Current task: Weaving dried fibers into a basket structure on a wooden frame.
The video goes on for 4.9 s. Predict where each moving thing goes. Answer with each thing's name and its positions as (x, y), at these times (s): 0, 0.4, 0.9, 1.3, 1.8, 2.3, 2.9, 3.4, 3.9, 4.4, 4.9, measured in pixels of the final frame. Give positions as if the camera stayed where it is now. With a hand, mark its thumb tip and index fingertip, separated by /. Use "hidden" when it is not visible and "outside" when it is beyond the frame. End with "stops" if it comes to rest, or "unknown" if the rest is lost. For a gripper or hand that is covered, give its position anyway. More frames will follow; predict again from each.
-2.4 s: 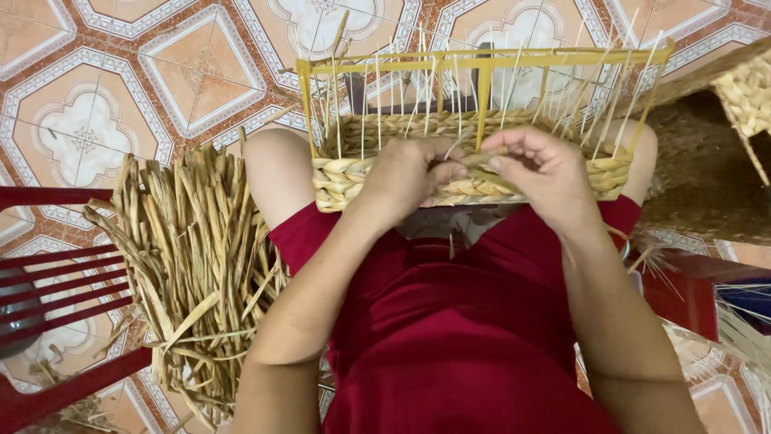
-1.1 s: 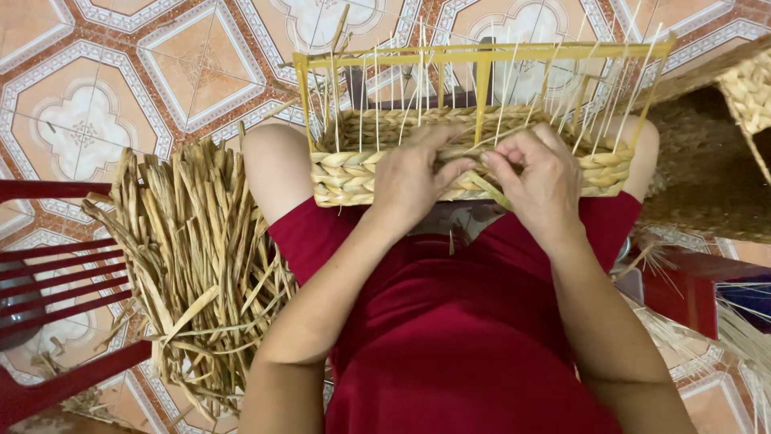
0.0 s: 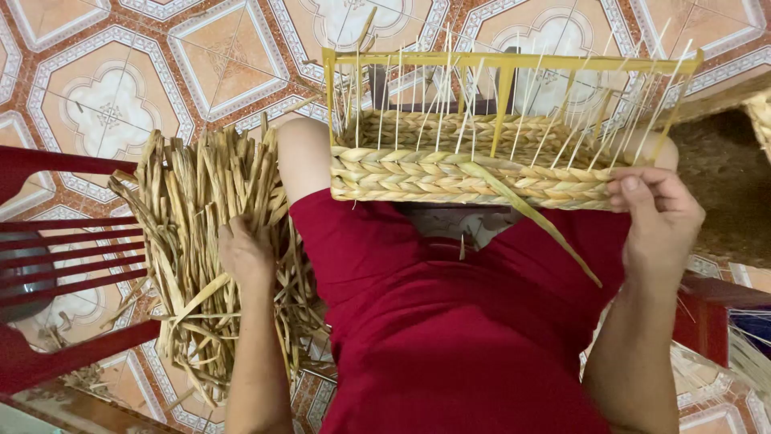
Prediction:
golden dried fiber strand: hidden (231, 217) (186, 191) (564, 231) (629, 225) (674, 201) (680, 174) (694, 181) (650, 205) (630, 211) (578, 197)
greenish dried fiber strand: (536, 217) (536, 217) (536, 217) (536, 217) (536, 217) (536, 217) (490, 183) (506, 144) (498, 45) (506, 95) (616, 154)
left hand: (264, 229)/(246, 222) (246, 220)/(241, 222) (218, 217)/(232, 205) (454, 263)/(456, 232) (467, 159)/(468, 145) (467, 164)/(461, 161) (472, 144)/(463, 136) (496, 174)/(482, 167) (485, 139)/(480, 133) (488, 147)/(488, 147) (455, 136)/(460, 119)
right hand: (633, 177)/(626, 177) (628, 179)/(621, 179) (524, 201)/(519, 176) (653, 213)/(647, 206) outside/(768, 191) (495, 160)/(501, 150) (497, 172)/(514, 162) (513, 137)/(515, 127) (524, 129)/(520, 98) (531, 127)/(524, 116) (630, 150)/(633, 138)

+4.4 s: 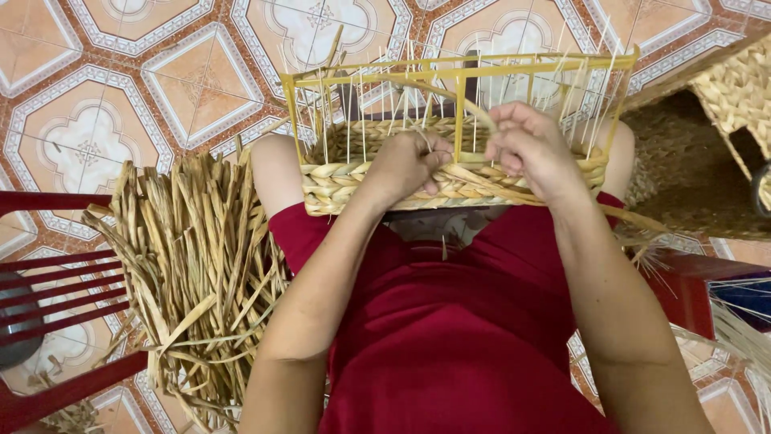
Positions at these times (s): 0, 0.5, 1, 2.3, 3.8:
golden dried fiber strand: (590, 205) (540, 196) (604, 212) (562, 130) (586, 122)
greenish dried fiber strand: (464, 102) (570, 151) (600, 133) (495, 251) hidden
left hand: (451, 154)/(452, 154) (416, 147)/(418, 131) (462, 170)/(465, 151) (462, 170)/(462, 159) (493, 162)/(482, 159)
right hand: (490, 132)/(483, 122) (583, 147)/(584, 135) (477, 186)/(488, 156) (480, 143)/(479, 130) (522, 168)/(522, 157)

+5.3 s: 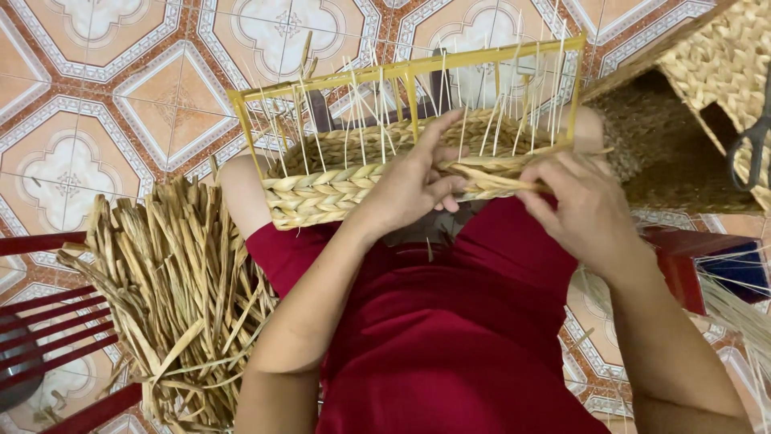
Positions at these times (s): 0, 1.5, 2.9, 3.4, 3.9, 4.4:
woven basket on a yellow frame: (414, 135) (412, 134) (412, 136) (418, 136) (427, 137) (433, 138)
golden dried fiber strand: (512, 183) (531, 161) (557, 199) stops
greenish dried fiber strand: hidden (530, 194) (533, 151) hidden hidden hidden
left hand: (460, 172)/(458, 110) (482, 145)/(482, 146) (487, 156)/(492, 150) (388, 154)/(391, 131) (212, 268)/(203, 271) (210, 263)/(208, 261)
right hand: (520, 192)/(530, 179) (549, 169)/(554, 160) (541, 159)/(557, 147) (557, 154)/(571, 151) (580, 153)/(576, 160) (586, 152)/(584, 158)

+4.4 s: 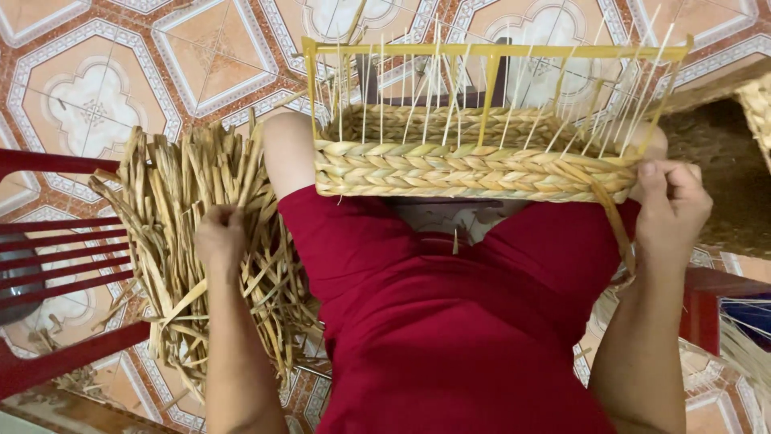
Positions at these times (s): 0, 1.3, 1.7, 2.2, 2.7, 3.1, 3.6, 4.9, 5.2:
woven basket on a yellow frame: (487, 125) (479, 112) (475, 113) (473, 114) (472, 112) (469, 115) (464, 116) stops
golden dried fiber strand: (612, 217) (612, 217) (604, 201) (594, 182) (584, 162) (681, 98) (717, 152) (594, 123) (614, 132)
long pale dried fiber strand: hidden hidden outside outside (761, 185) (747, 197) (606, 215) (721, 98) (741, 158)
left hand: (234, 214)/(232, 212) (538, 161)/(544, 145) (554, 152)/(552, 143) (544, 164)/(545, 159) (558, 153)/(563, 139) (554, 148)/(546, 139) (561, 143)/(555, 146) (572, 150)/(560, 146) (577, 151)/(576, 138)
right hand: (650, 165)/(645, 171) outside (577, 154)/(581, 146) (550, 155)/(559, 146) (601, 182)/(612, 176) (585, 140)/(586, 122) (622, 149)/(612, 139) (609, 166)/(608, 151) (615, 130)/(613, 131)

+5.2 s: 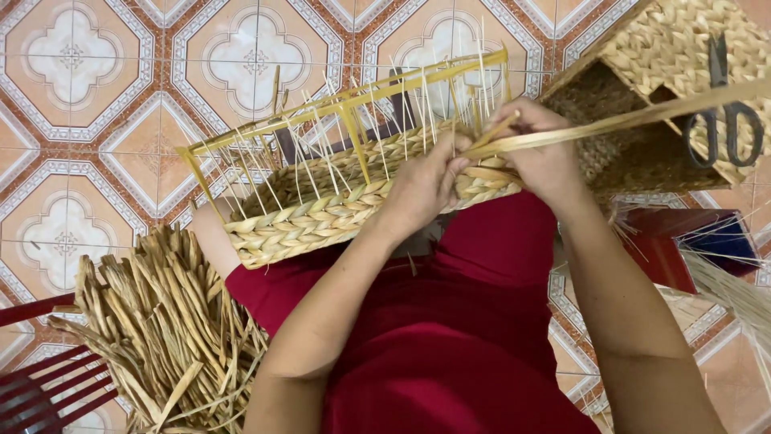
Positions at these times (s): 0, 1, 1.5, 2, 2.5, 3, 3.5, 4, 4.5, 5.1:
golden dried fiber strand: (496, 130) (528, 202) (526, 153) (577, 81) (528, 138) (522, 145) (521, 151) (521, 157) (520, 163) (532, 177)
long pale dried fiber strand: (602, 125) (516, 148) (570, 154) (626, 161) (546, 216) (542, 199) (649, 143) (506, 55) (486, 44) (470, 38)
left hand: (468, 158)/(464, 146) (453, 150)/(452, 138) (502, 165)/(490, 150) (487, 150)/(482, 145) (495, 151)/(496, 147) (477, 144)/(468, 134) (517, 152)/(507, 144) (509, 153)/(496, 152) (497, 138)/(491, 134) (501, 94)/(513, 31)
right hand: (498, 127)/(497, 129) (526, 158)/(541, 148) (543, 152)/(549, 149) (516, 126)/(509, 123) (533, 145)/(535, 124) (539, 162)/(546, 141) (538, 149)/(543, 132) (509, 124)/(514, 106) (515, 124)/(519, 107) (531, 123)/(523, 118)

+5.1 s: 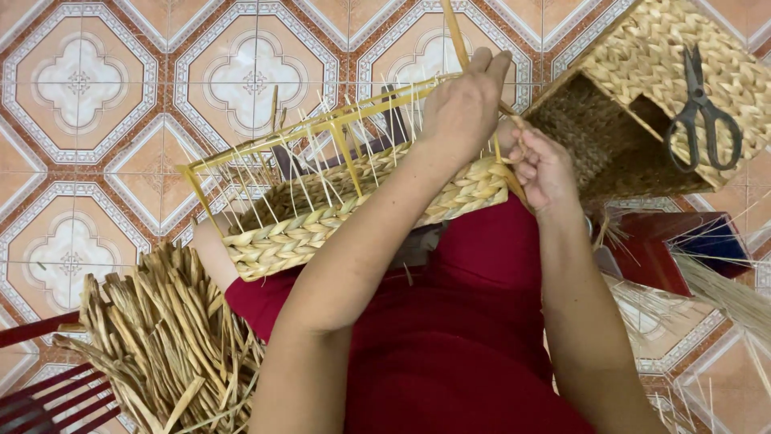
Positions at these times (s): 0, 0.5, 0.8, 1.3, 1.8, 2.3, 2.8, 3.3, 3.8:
woven basket on a yellow frame: (357, 176) (357, 175) (360, 176) (359, 176) (364, 179) (335, 204) (418, 282) (390, 263) (385, 294)
golden dried fiber strand: (516, 186) (516, 186) (516, 186) (504, 194) (480, 211) (401, 267) hidden outside outside
long pale dried fiber strand: (464, 54) (537, 109) (612, 152) (617, 128) (630, 132) (545, 123) outside outside outside
left hand: (495, 107)/(504, 48) (487, 161)/(496, 144) (478, 162)/(491, 143) (484, 169)/(499, 145) (513, 145)/(508, 128) (388, 109)/(370, 87) (297, 422)/(281, 417) (297, 362)/(279, 342) (306, 366)/(294, 354)
right hand: (526, 134)/(518, 130) (569, 135)/(560, 137) (644, 134)/(625, 126) (539, 154)/(535, 143) (540, 140)/(537, 129) (598, 144)/(571, 98) (607, 271)/(564, 210) (512, 293)/(520, 223) (374, 354)/(356, 345)

